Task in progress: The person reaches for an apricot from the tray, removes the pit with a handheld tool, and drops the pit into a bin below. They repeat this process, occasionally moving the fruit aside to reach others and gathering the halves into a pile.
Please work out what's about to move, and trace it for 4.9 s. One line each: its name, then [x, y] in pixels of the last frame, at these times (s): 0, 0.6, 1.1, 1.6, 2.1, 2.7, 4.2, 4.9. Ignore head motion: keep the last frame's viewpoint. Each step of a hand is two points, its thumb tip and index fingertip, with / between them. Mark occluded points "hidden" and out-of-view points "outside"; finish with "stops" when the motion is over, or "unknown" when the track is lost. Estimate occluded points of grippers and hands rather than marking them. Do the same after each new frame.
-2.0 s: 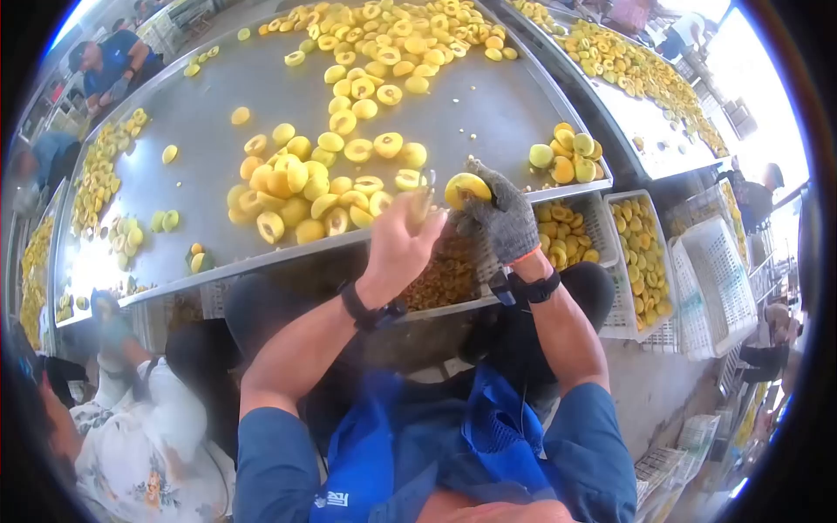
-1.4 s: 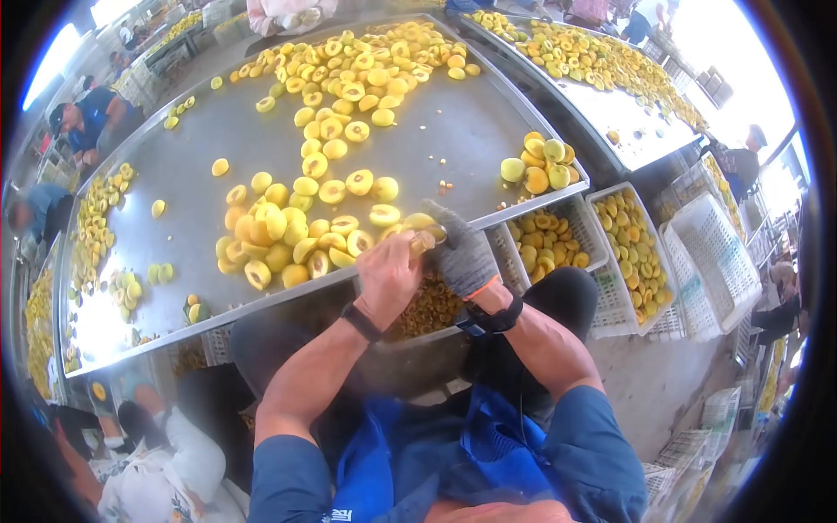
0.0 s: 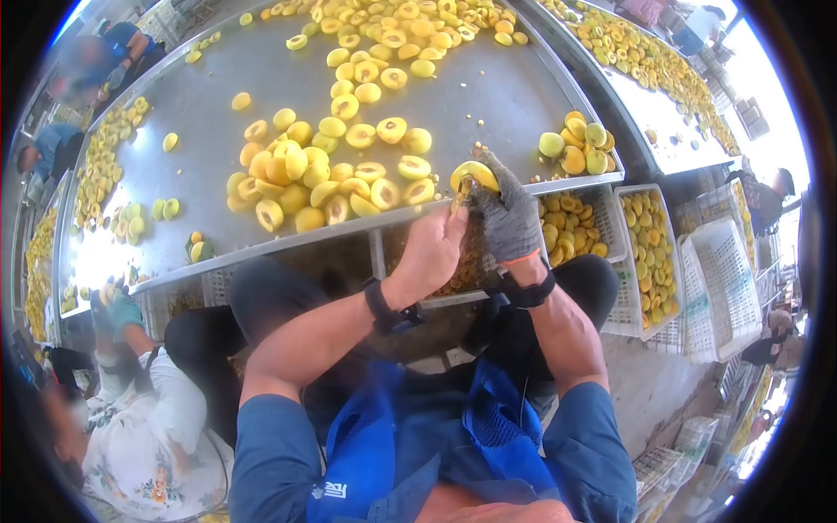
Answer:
wooden-handled pitting tool: [458, 203] [468, 214] [470, 217] [472, 226] [470, 223] [446, 240] [430, 219] [446, 216]
yellow apricot half: [472, 178] [481, 188] [480, 190] [480, 197] [481, 195] [525, 204] hidden hidden
yellow apricot half: [418, 192] [418, 192] [418, 192] [418, 192] [418, 192] [418, 192] [448, 191] [459, 191]
left hand: [465, 210]/[458, 227] [472, 218]/[470, 250] [475, 221]/[466, 255] [467, 220]/[453, 260] [468, 220]/[456, 259] [431, 255]/[413, 250] [436, 230]/[432, 249] [451, 227]/[448, 252]
right hand: [472, 189]/[483, 158] [481, 198]/[480, 164] [480, 201]/[481, 166] [483, 213]/[478, 171] [484, 209]/[486, 169] [521, 203]/[523, 183] [454, 201]/[460, 168] [458, 203]/[464, 175]

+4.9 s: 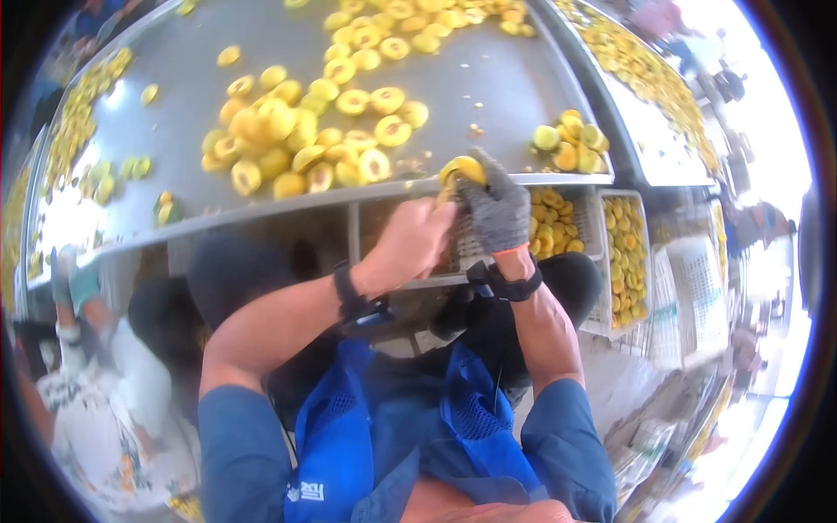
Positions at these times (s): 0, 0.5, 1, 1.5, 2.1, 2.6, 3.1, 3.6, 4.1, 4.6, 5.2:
wooden-handled pitting tool: [446, 195] [462, 204] [465, 205] [464, 207] [463, 218] [469, 205] [472, 203] [476, 216] [473, 237] [429, 236] [414, 216]
yellow apricot half: [463, 171] [472, 180] [478, 180] [478, 181] [479, 193] [486, 181] [484, 176] [485, 181] [491, 196] [506, 194] hidden
left hand: [450, 207]/[444, 234] [462, 216]/[455, 238] [471, 217]/[459, 242] [469, 216]/[460, 244] [471, 227]/[456, 253] [475, 213]/[465, 242] [474, 208]/[465, 242] [476, 209]/[463, 248] [475, 222]/[469, 260] [432, 250]/[406, 243] [428, 282]/[415, 274]
right hand: [457, 183]/[466, 155] [481, 189]/[486, 153] [480, 190]/[486, 157] [481, 191]/[489, 156] [483, 202]/[483, 163] [486, 194]/[496, 153] [482, 189]/[498, 148] [488, 193]/[500, 153] [492, 213]/[489, 169] [509, 203]/[509, 167] [444, 149]/[445, 134]

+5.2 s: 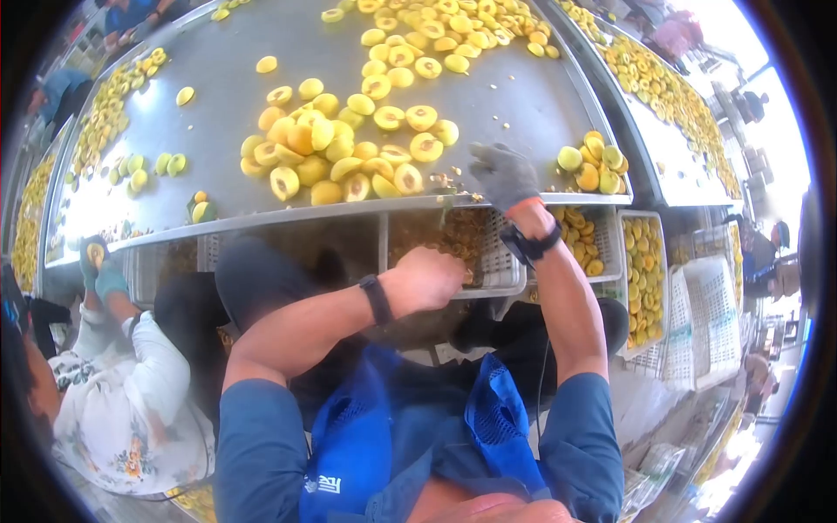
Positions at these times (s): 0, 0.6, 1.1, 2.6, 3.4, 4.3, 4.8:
wooden-handled pitting tool: [445, 228] [432, 206] [415, 167] [468, 202] [485, 206] [491, 217] [492, 221]
yellow apricot half: [426, 148] [422, 156] [443, 202] [494, 184] [499, 187] [504, 196] [508, 194]
left hand: [455, 291]/[443, 283] [435, 225]/[412, 215] [438, 169]/[434, 195] [473, 211]/[467, 212] [489, 217]/[473, 232] [493, 224]/[487, 253] [488, 220]/[487, 248]
right hand: [474, 166]/[476, 152] [425, 156]/[429, 135] [455, 189]/[447, 172] [491, 191]/[502, 165] [499, 196]/[509, 168] [507, 205]/[509, 172] [507, 208]/[516, 171]

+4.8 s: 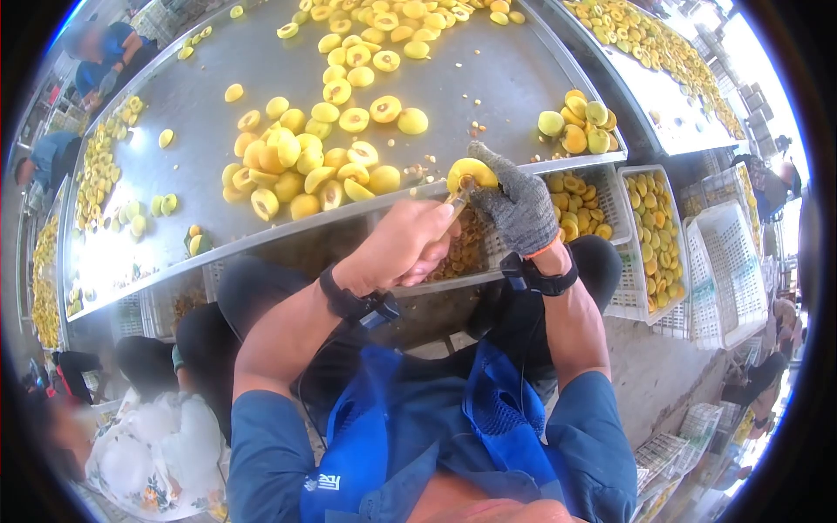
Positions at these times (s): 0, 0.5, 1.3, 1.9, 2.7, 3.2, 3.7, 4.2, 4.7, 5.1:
wooden-handled pitting tool: [454, 208] [459, 212] [444, 211] [434, 222] [434, 235] [409, 198] [424, 187] [441, 182] [447, 181] [455, 179]
yellow apricot half: [471, 175] [471, 182] [476, 167] [508, 175] hidden hidden hidden hidden hidden hidden
yellow apricot half: [412, 120] [412, 120] [412, 120] [412, 120] [412, 120] [423, 117] [447, 159] [454, 158] [464, 159] [471, 158]
left hand: [448, 207]/[454, 237] [453, 212]/[457, 245] [438, 212]/[444, 242] [434, 236]/[413, 234] [434, 254]/[413, 245] [410, 211]/[393, 217] [431, 195]/[422, 212] [445, 191]/[446, 205] [455, 192]/[442, 204] [459, 193]/[452, 201]
right hand: [472, 190]/[476, 149] [477, 196]/[473, 152] [483, 187]/[479, 156] [513, 191]/[516, 156] [431, 134]/[428, 112] [429, 117]/[419, 102] [451, 171]/[455, 130] [455, 172]/[469, 129] [467, 176]/[482, 128] [475, 177]/[487, 127]

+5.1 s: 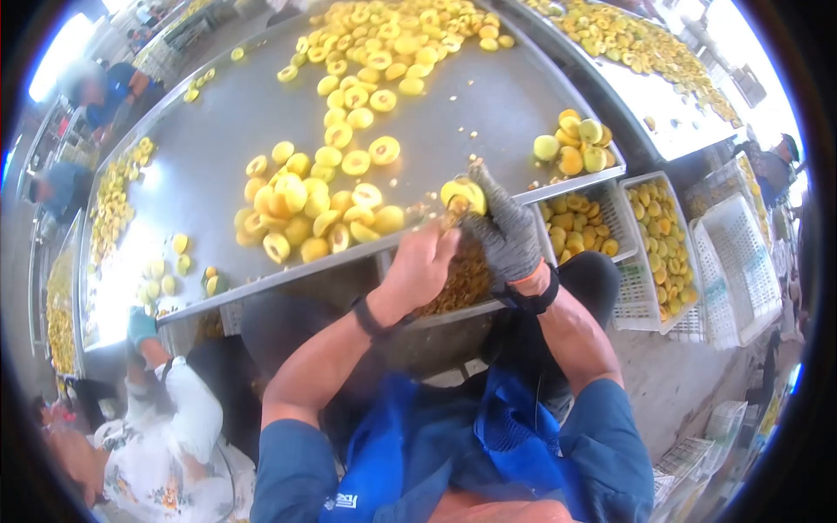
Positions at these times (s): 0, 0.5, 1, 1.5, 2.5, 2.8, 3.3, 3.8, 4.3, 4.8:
wooden-handled pitting tool: [450, 218] [450, 214] [449, 219] [448, 222] [455, 261] [455, 274] [451, 279] [440, 288] [432, 297] [400, 243]
yellow apricot half: [463, 197] [460, 192] [460, 195] [464, 199] [473, 225] [474, 235] [487, 208] hidden hidden hidden
yellow apricot half: [368, 196] [368, 196] [368, 196] [368, 196] [368, 196] [368, 196] [368, 196] [368, 196] [364, 192] [411, 177]
left hand: [455, 231]/[449, 239] [455, 221]/[460, 246] [457, 228]/[446, 237] [453, 231]/[438, 238] [458, 246]/[452, 282] [457, 255]/[455, 292] [449, 290]/[441, 290] [440, 300]/[419, 298] [424, 311]/[414, 311] [405, 253]/[399, 264]
right hand: [468, 215]/[476, 166] [466, 213]/[473, 166] [469, 209]/[469, 170] [471, 213]/[470, 172] [474, 235]/[462, 199] [477, 249]/[462, 210] [495, 221]/[488, 191] [576, 204]/[585, 187] [360, 198]/[354, 188] [404, 191]/[404, 160]

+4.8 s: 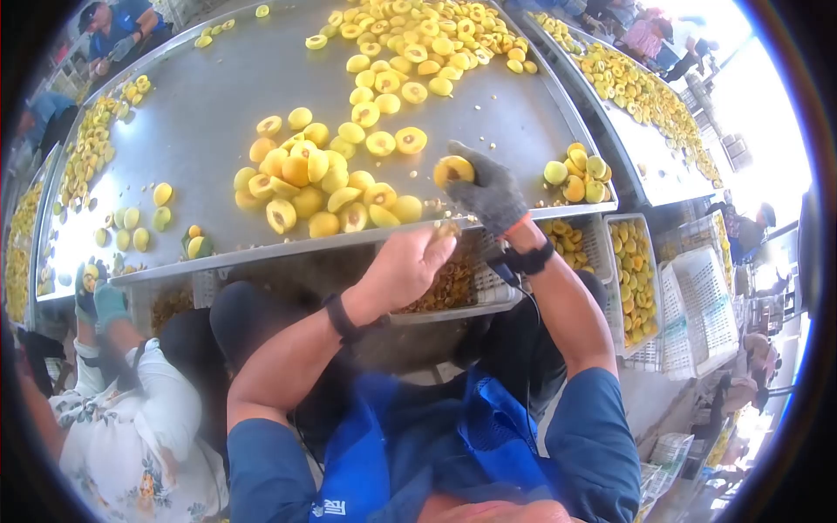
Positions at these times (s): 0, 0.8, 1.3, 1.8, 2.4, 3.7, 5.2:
wooden-handled pitting tool: [445, 231] [468, 216] [477, 224] [485, 239] [489, 250] stops
yellow apricot half: [452, 171] [483, 197] [489, 203] [501, 220] [499, 229] [503, 216] [502, 206]
left hand: [451, 242]/[437, 252] [478, 225]/[464, 237] [483, 232]/[481, 259] [487, 244]/[477, 274] [495, 252]/[483, 283] [485, 238]/[480, 276] [488, 231]/[493, 266]
right hand: [448, 183]/[449, 153] [483, 209]/[493, 180] [487, 212]/[494, 183] [500, 230]/[491, 199] [499, 240]/[489, 210] [504, 230]/[503, 197] [501, 219]/[504, 187]

